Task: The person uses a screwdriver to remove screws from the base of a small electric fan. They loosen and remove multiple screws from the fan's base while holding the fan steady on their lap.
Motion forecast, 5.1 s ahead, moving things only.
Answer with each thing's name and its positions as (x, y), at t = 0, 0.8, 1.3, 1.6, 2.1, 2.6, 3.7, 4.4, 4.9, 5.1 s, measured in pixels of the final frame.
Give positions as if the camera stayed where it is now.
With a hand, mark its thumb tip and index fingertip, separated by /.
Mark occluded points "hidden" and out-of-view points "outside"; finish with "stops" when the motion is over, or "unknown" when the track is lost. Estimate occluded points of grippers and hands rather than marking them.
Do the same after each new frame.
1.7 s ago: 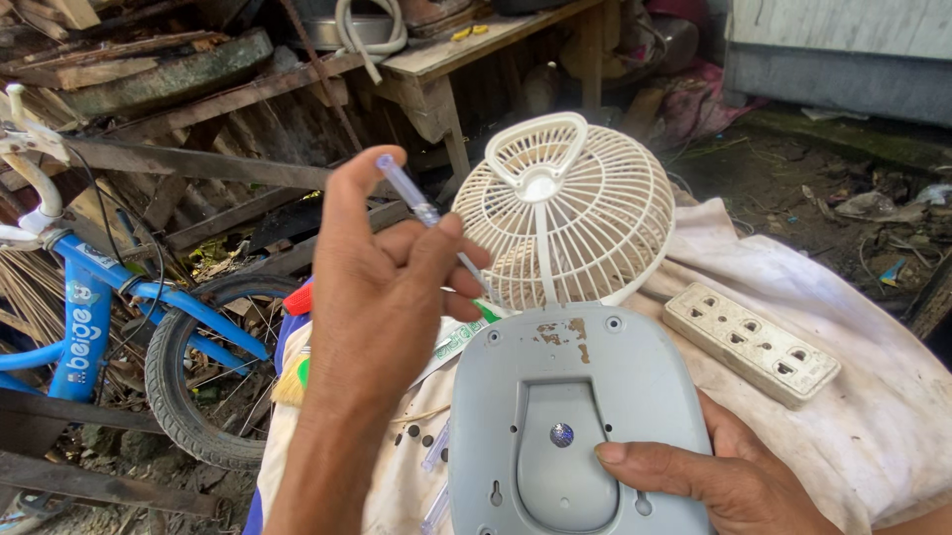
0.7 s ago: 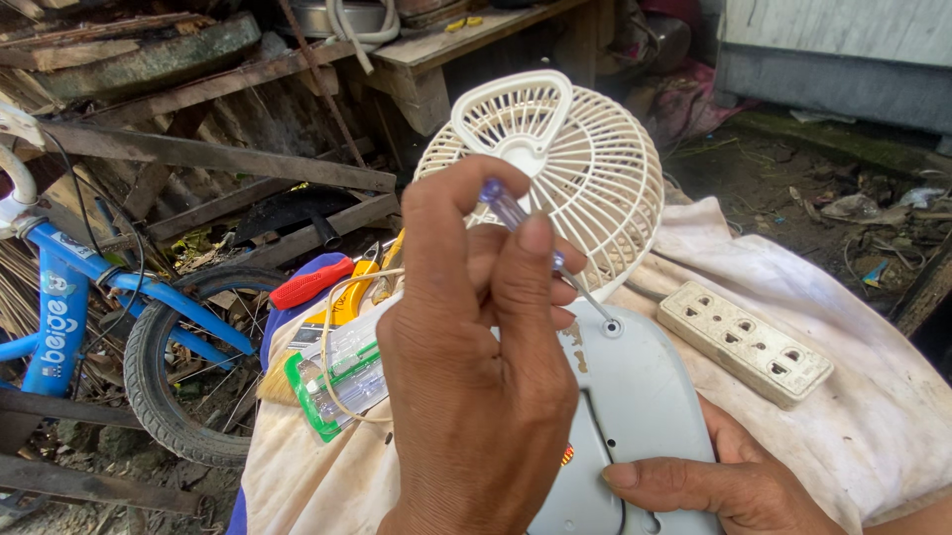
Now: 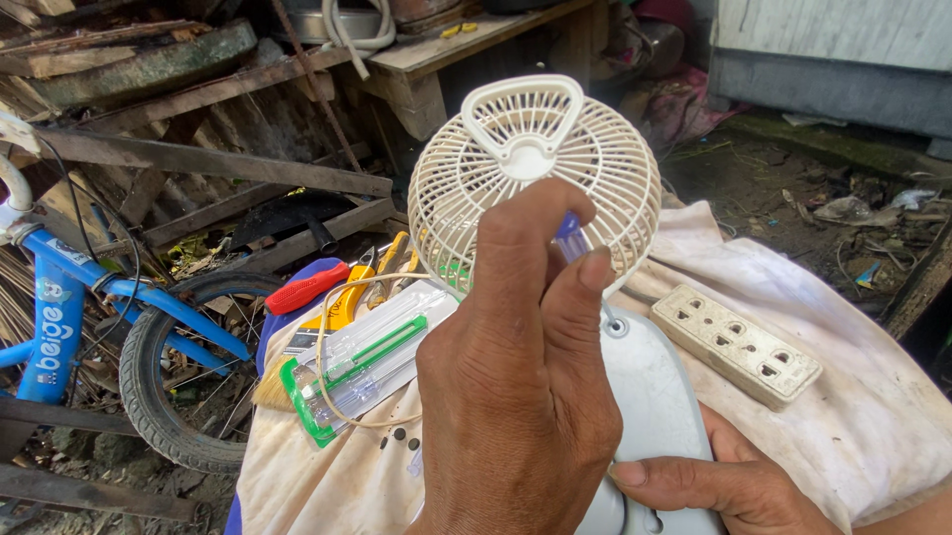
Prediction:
small white electric fan with grey base: (610, 318) (613, 323) (590, 322) (593, 323) (588, 331) (585, 333) (577, 316) (557, 254) (550, 261) (548, 259)
screwdriver with clear purple handle: (576, 247) (622, 269) (609, 271) (611, 302) (602, 303) (600, 295) (549, 271) (565, 298) (547, 323) (541, 325)
left hand: (593, 258)/(570, 200) (611, 294)/(634, 207) (596, 293)/(646, 190) (606, 292)/(653, 213) (610, 284)/(639, 225) (603, 283)/(632, 236) (577, 282)/(554, 265) (499, 407)/(513, 335) (513, 412)/(503, 365) (512, 398)/(494, 376)
right hand: (633, 465)/(616, 361) (625, 462)/(613, 372) (621, 449)/(613, 388) (620, 456)/(599, 382) (620, 465)/(614, 389) (614, 471)/(612, 394) (607, 446)/(614, 367) (611, 414)/(640, 291) (600, 436)/(616, 294) (602, 439)/(617, 291)

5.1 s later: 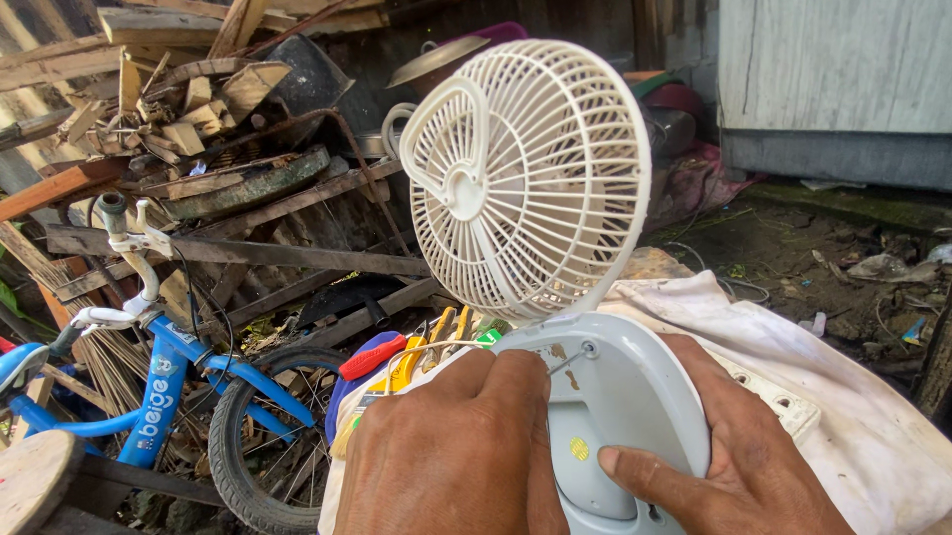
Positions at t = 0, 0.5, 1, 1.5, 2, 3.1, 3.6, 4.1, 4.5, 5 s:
small white electric fan with grey base: (562, 318) (565, 309) (558, 310) (560, 308) (565, 300) (538, 246) (543, 244) (545, 244) (541, 244) (535, 243)
screwdriver with clear purple handle: (556, 369) (550, 368) (547, 361) (553, 357) (525, 369) (522, 297) (517, 307) (515, 310) (519, 296) (511, 296)
left hand: (536, 426)/(523, 409) (540, 408)/(513, 393) (532, 404)/(518, 392) (533, 366)/(501, 401) (525, 386)/(499, 363) (510, 299)/(495, 321) (516, 313)/(496, 325) (526, 310)/(497, 304) (509, 288)/(481, 330) (500, 288)/(474, 346)
right hand: (613, 463)/(620, 343) (609, 434)/(632, 337) (603, 434)/(621, 329) (599, 426)/(616, 325) (598, 414)/(623, 330) (563, 335)/(583, 272) (566, 334)/(586, 272) (568, 334)/(589, 270) (564, 336)/(585, 271) (559, 334)/(582, 269)

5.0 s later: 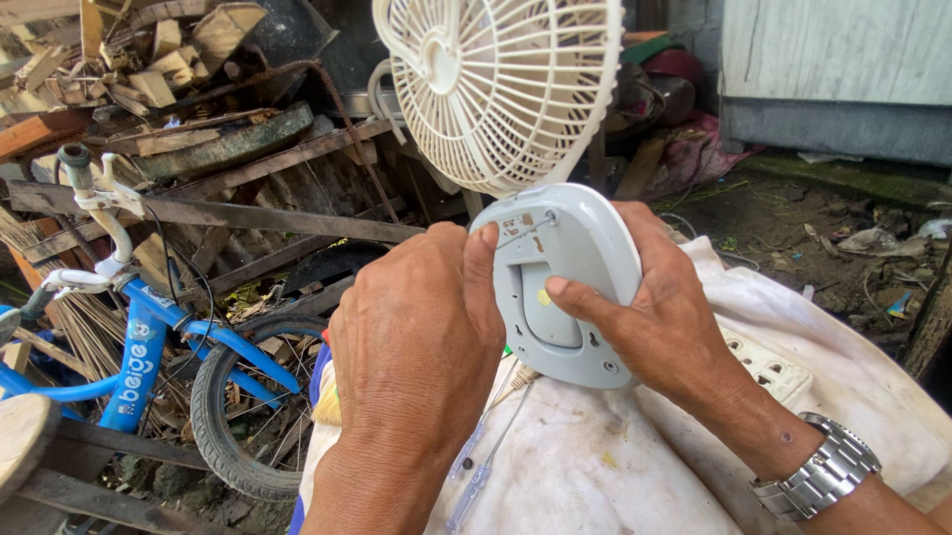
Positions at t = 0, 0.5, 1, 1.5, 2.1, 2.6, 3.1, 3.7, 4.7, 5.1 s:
small white electric fan with grey base: (528, 193) (526, 187) (528, 188) (525, 184) (515, 186) (512, 188) (511, 186) (518, 183) (570, 230) (570, 234)
screwdriver with clear purple handle: (501, 245) (498, 234) (489, 247) (483, 244) (478, 243) (481, 243) (476, 251) (466, 247) (479, 278) (463, 288)
left hand: (489, 236)/(460, 299) (485, 227)/(455, 275) (477, 225)/(446, 279) (470, 226)/(444, 285) (470, 234)/(442, 285) (465, 246)/(438, 283) (463, 241)/(444, 297) (483, 242)/(447, 250) (460, 283)/(457, 299) (442, 302)/(441, 303)
right hand: (552, 290)/(577, 223) (551, 285)/(576, 220) (551, 286)/(577, 223) (550, 283)/(576, 218) (544, 288)/(565, 216) (538, 287)/(562, 220) (540, 288)/(559, 219) (550, 274)/(569, 219) (635, 295)/(603, 271) (637, 305)/(603, 283)

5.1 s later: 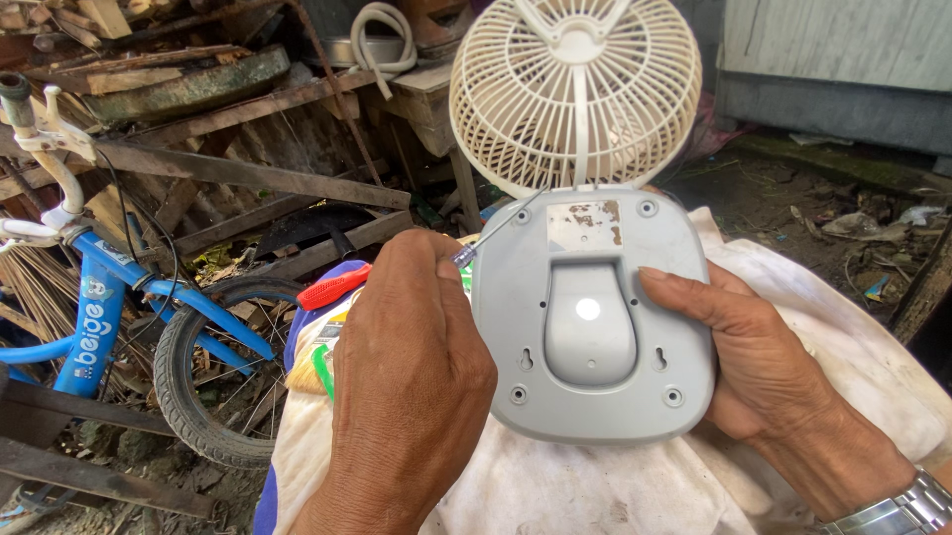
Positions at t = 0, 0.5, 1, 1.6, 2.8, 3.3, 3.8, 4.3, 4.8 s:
small white electric fan with grey base: (583, 201) (597, 200) (616, 186) (677, 156) (645, 161) (640, 164) (655, 191) (637, 228) (615, 237)
screwdriver with clear purple handle: (473, 250) (431, 234) (424, 262) hidden (445, 282) (472, 266) (438, 312) (429, 313) (395, 331)
left hand: (450, 264)/(448, 265) (403, 253)/(410, 256) (408, 275)/(410, 274) (473, 359)/(465, 343) (428, 274)/(421, 277) (451, 247)/(451, 248) (415, 275)/(419, 285) (406, 272)/(410, 286) (369, 295)/(372, 303)
right hand: (653, 277)/(613, 254) (664, 281)/(625, 259) (679, 267)/(643, 239) (720, 236)/(706, 191) (682, 239)/(671, 198) (680, 242)/(655, 211) (712, 242)/(702, 229) (667, 294)/(736, 230) (547, 406)/(534, 370)

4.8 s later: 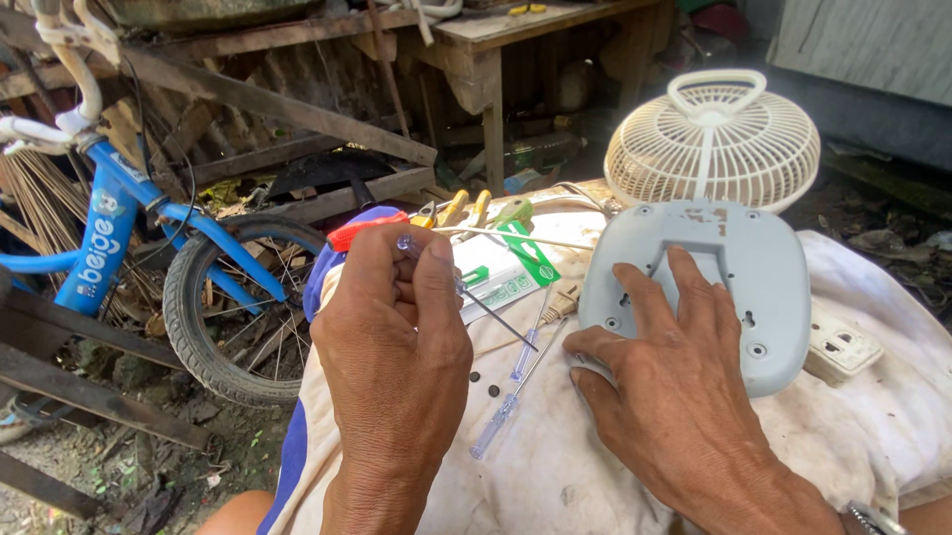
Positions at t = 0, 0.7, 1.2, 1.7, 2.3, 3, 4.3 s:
small white electric fan with grey base: (702, 220) (679, 229) stops
screwdriver with clear purple handle: (460, 285) (423, 315) (387, 262) (453, 260) (466, 259) (429, 267) (515, 244)
left hand: (440, 243)/(437, 253) (396, 270)/(399, 276) (319, 233)/(352, 240) (386, 217)/(412, 218) (403, 230)/(418, 201) (367, 229)/(393, 243) (467, 208)/(487, 221)
right hand: (582, 386)/(571, 349) (603, 375)/(587, 368) (584, 295)/(557, 301) (619, 298)/(595, 296) (611, 293)/(592, 311) (573, 374)/(571, 360) (717, 268)/(741, 245)

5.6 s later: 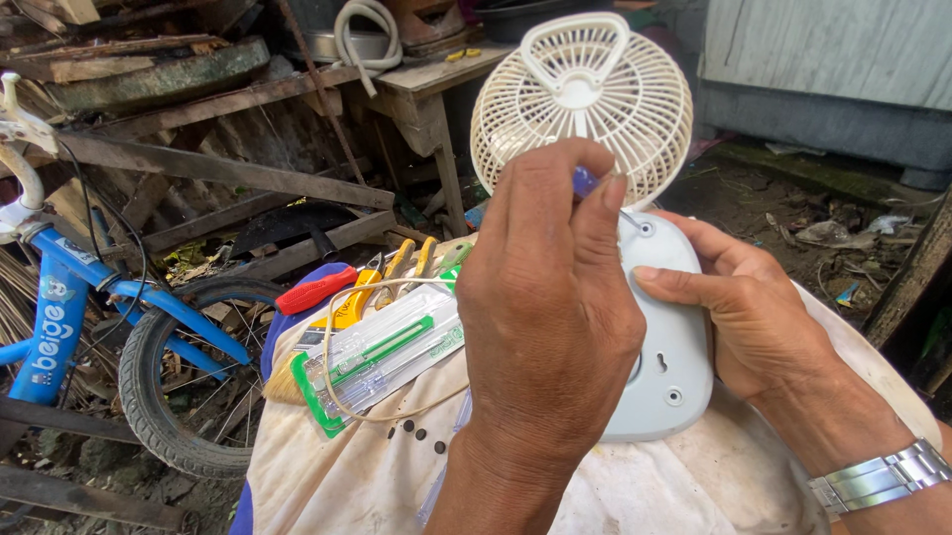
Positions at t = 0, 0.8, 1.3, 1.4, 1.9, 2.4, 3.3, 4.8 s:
small white electric fan with grey base: (625, 217) (644, 226) (635, 232) (638, 240) (638, 260) (641, 258) (650, 263) (632, 258)
screwdriver with clear purple handle: (588, 184) (653, 123) (658, 145) (650, 135) (660, 150) (655, 158) (665, 149) (672, 137)
left hand: (611, 182)/(598, 170) (647, 147)/(663, 100) (665, 155)/(666, 150) (664, 148)/(649, 146) (671, 162)/(659, 152) (677, 162)/(647, 168) (684, 165)/(664, 159) (687, 150)/(703, 122)
right hand: (648, 276)/(638, 223) (637, 277)/(635, 214) (640, 278)/(623, 224) (635, 279)/(610, 231) (633, 292)/(603, 238) (632, 291)/(610, 237) (642, 289)/(610, 246) (630, 288)/(602, 245)

